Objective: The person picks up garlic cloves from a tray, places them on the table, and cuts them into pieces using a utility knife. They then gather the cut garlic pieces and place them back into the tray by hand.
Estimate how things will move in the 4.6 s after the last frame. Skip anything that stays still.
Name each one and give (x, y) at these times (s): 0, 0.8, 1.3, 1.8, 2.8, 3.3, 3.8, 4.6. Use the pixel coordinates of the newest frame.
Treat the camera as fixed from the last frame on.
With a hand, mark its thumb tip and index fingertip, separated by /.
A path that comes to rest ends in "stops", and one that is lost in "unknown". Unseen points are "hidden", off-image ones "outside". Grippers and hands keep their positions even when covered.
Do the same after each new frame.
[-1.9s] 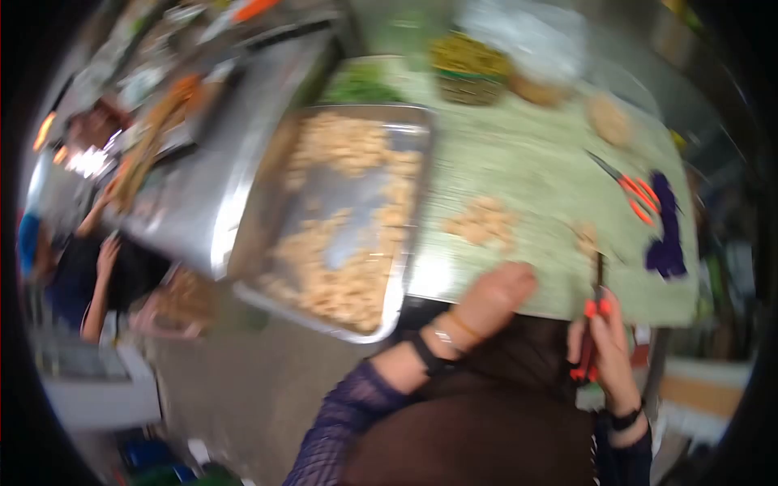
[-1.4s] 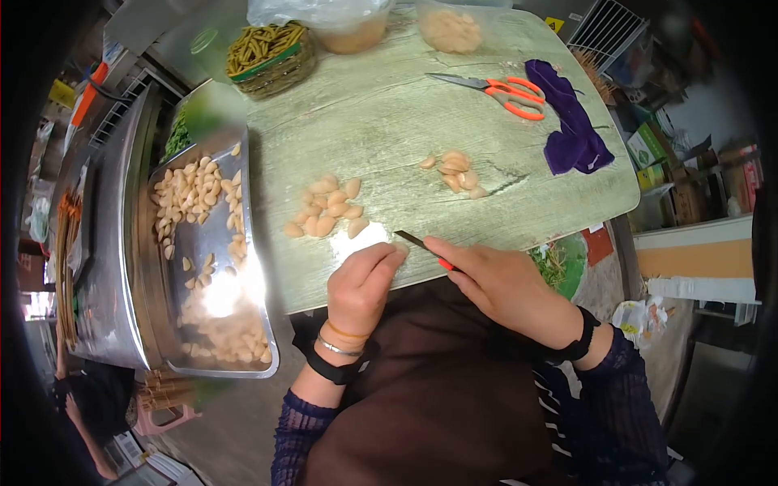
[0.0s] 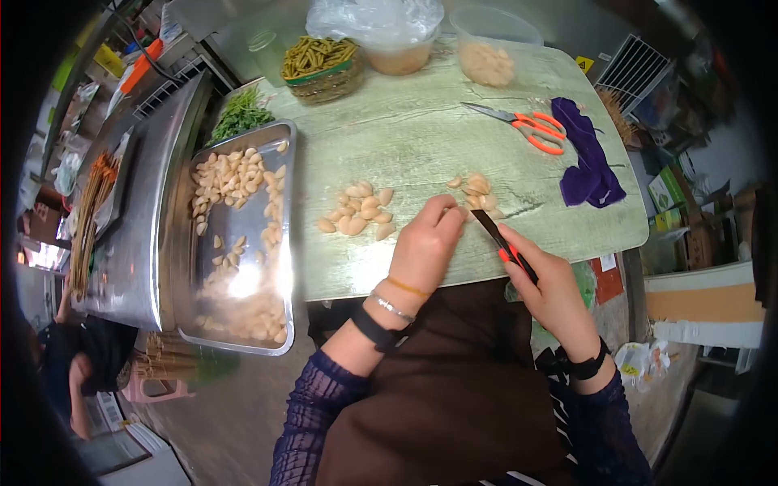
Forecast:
red and black utility knife: (508, 250) (459, 281) (457, 286) (458, 279) (485, 278) (453, 279) (446, 283) (501, 262)
peeled garlic clove: (384, 231) (422, 267) (419, 267) (421, 267) hidden hidden hidden hidden
peeled garlic clove: hidden hidden hidden hidden (413, 267) (416, 267) (412, 266) (466, 217)
left hand: (445, 228)/(449, 220) (412, 276)/(423, 267) (415, 273)/(418, 268) (415, 273)/(418, 267) (408, 265)/(410, 258) (406, 274)/(412, 267) (405, 274)/(410, 268) (451, 233)/(451, 220)
right hand: (509, 269)/(503, 227) (466, 297)/(449, 260) (464, 302)/(446, 267) (469, 304)/(449, 273) (487, 293)/(475, 255) (462, 293)/(443, 261) (455, 295)/(436, 265) (503, 280)/(495, 240)

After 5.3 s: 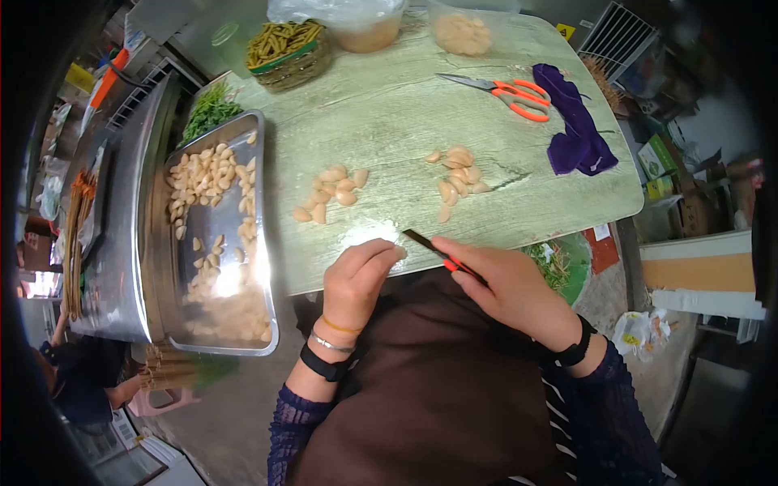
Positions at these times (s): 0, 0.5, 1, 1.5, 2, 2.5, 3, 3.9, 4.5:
red and black utility knife: (451, 260) (434, 267) (415, 257) (468, 273) (459, 233) (460, 213) (470, 210) (454, 215) (427, 260)
peeled garlic clove: (400, 253) (394, 253) (396, 252) (417, 244) hidden hidden hidden hidden hidden
left hand: (390, 261)/(398, 253) (389, 262)/(391, 254) (391, 261)/(392, 253) (401, 253)/(401, 245) (359, 203)/(361, 181) (376, 246)/(372, 236) (390, 263)/(383, 249) (378, 271)/(384, 250) (374, 267)/(382, 250)
right hand: (460, 276)/(439, 238) (445, 281)/(420, 248) (448, 284)/(421, 254) (477, 287)/(457, 254) (469, 248)/(456, 205) (454, 205)/(446, 171) (469, 205)/(467, 168) (454, 221)/(446, 179) (439, 276)/(412, 237)

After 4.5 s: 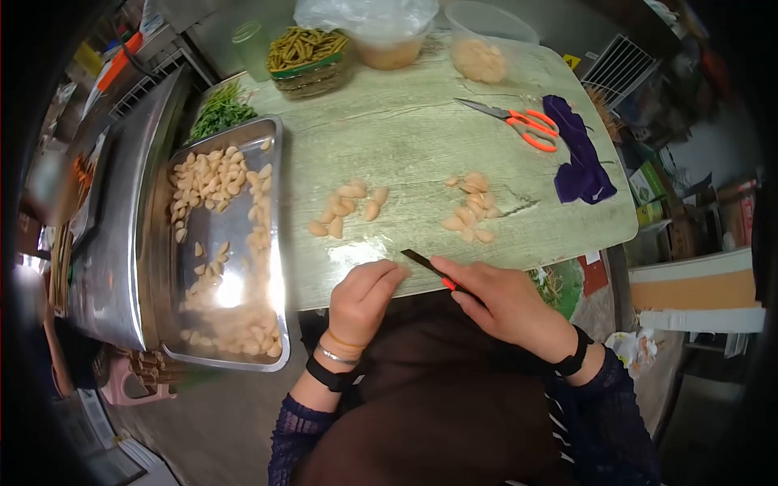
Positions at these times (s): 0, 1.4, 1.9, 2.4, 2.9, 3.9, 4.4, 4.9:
red and black utility knife: (449, 281) (465, 287) (476, 265) (459, 265) (439, 282) (499, 249) (455, 259) (468, 216)
peeled garlic clove: (379, 194) (379, 194) (379, 195) (405, 270) (400, 271) (453, 215) hidden hidden
left hand: (391, 285)/(403, 270) (398, 275)/(403, 266) (388, 216)/(382, 199) (395, 281)/(403, 269) (394, 282)/(400, 272) (441, 240)/(443, 230) (345, 235)/(345, 231) (388, 273)/(387, 262)
right hand: (458, 296)/(436, 258) (473, 302)/(454, 266) (478, 287)/(470, 239) (465, 284)/(449, 242) (455, 298)/(428, 267) (500, 268)/(492, 226) (463, 275)/(446, 236) (466, 215)/(465, 179)

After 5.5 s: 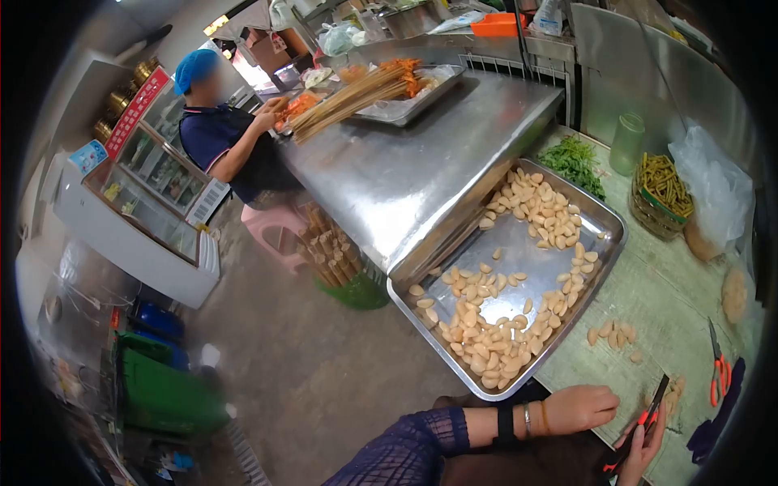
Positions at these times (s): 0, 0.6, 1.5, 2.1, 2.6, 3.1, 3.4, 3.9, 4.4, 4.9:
red and black utility knife: (643, 423) (621, 443) (616, 457) (644, 449) (626, 446) (617, 426) (613, 415) (637, 456) (641, 445) (642, 446)
peeled garlic clove: (635, 356) (635, 356) (635, 356) (636, 367) (607, 413) (605, 411) (606, 411) hidden hidden hidden
left hand: (597, 421)/(605, 414) (600, 414)/(616, 412) (607, 411)/(617, 410) (631, 380)/(641, 368) (601, 415)/(613, 414) (598, 414)/(610, 414) (598, 413)/(610, 413) (624, 409)/(633, 404) (620, 341)/(629, 319) (596, 351)/(609, 340)
right hand: (635, 427)/(654, 403) (612, 455)/(634, 424) (609, 468)/(628, 439) (630, 462)/(658, 435) (617, 458)/(637, 428) (609, 456)/(623, 425) (609, 450)/(619, 421) (626, 469)/(649, 440) (628, 458)/(654, 430) (631, 455)/(656, 427)

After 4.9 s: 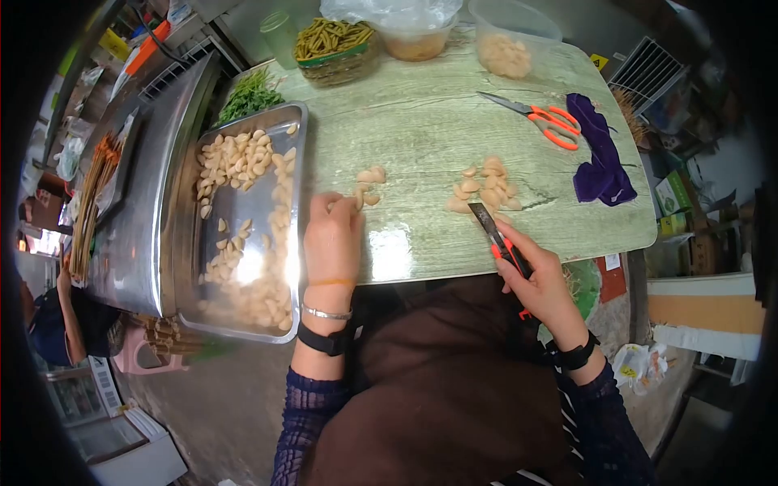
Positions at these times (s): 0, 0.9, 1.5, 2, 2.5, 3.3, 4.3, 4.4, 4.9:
red and black utility knife: (501, 248) (499, 245) (478, 267) (471, 272) (484, 282) (508, 257) (458, 267) (447, 260) (463, 240)
peeled garlic clove: hidden (426, 250) (438, 250) (435, 251) (441, 245) hidden hidden hidden hidden
peeled garlic clove: hidden (338, 228) (338, 228) (338, 228) (338, 228) hidden hidden hidden (417, 250)
left hand: (352, 219)/(350, 201) (420, 253)/(423, 243) (427, 260)/(438, 250) (431, 258)/(434, 252) (434, 259)/(433, 247) (370, 185)/(364, 169) (348, 233)/(343, 208) (350, 237)/(345, 216) (408, 252)/(415, 244)
right hand: (498, 265)/(497, 221) (497, 268)/(495, 223) (483, 283)/(469, 245) (482, 290)/(463, 253) (495, 296)/(477, 262) (506, 276)/(504, 232) (466, 280)/(452, 241) (455, 274)/(438, 237) (463, 259)/(451, 219)

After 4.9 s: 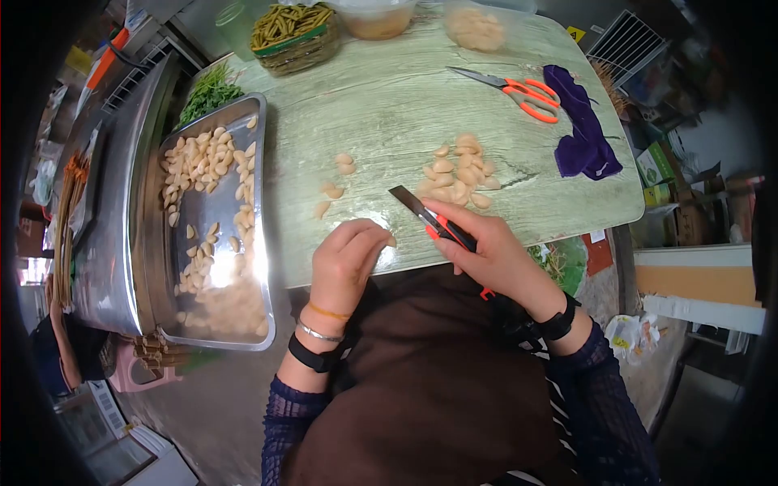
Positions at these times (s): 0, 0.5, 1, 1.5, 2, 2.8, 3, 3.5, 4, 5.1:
red and black utility knife: (439, 226) (429, 255) (425, 257) (445, 265) (496, 232) (468, 224) (456, 246) (436, 264) (428, 256) (522, 205)
peeled garlic clove: (346, 169) (346, 169) (346, 169) (346, 169) (364, 193) (397, 238) (396, 243) (393, 248) (395, 247) hidden
left hand: (380, 243)/(387, 234) (377, 253)/(382, 243) (377, 252)/(380, 242) (383, 249)/(381, 237) (356, 184)/(347, 161) (384, 242)/(390, 234) (387, 253)/(396, 244) (384, 259)/(391, 252) (388, 257)/(391, 250) (368, 169)/(363, 149)
right hand: (440, 247)/(424, 204) (440, 271)/(415, 235) (439, 270)/(409, 239) (460, 278)/(433, 245) (494, 254)/(491, 208) (476, 245)/(458, 208) (465, 262)/(446, 223) (449, 280)/(421, 244) (453, 280)/(424, 251) (515, 211)/(519, 170)

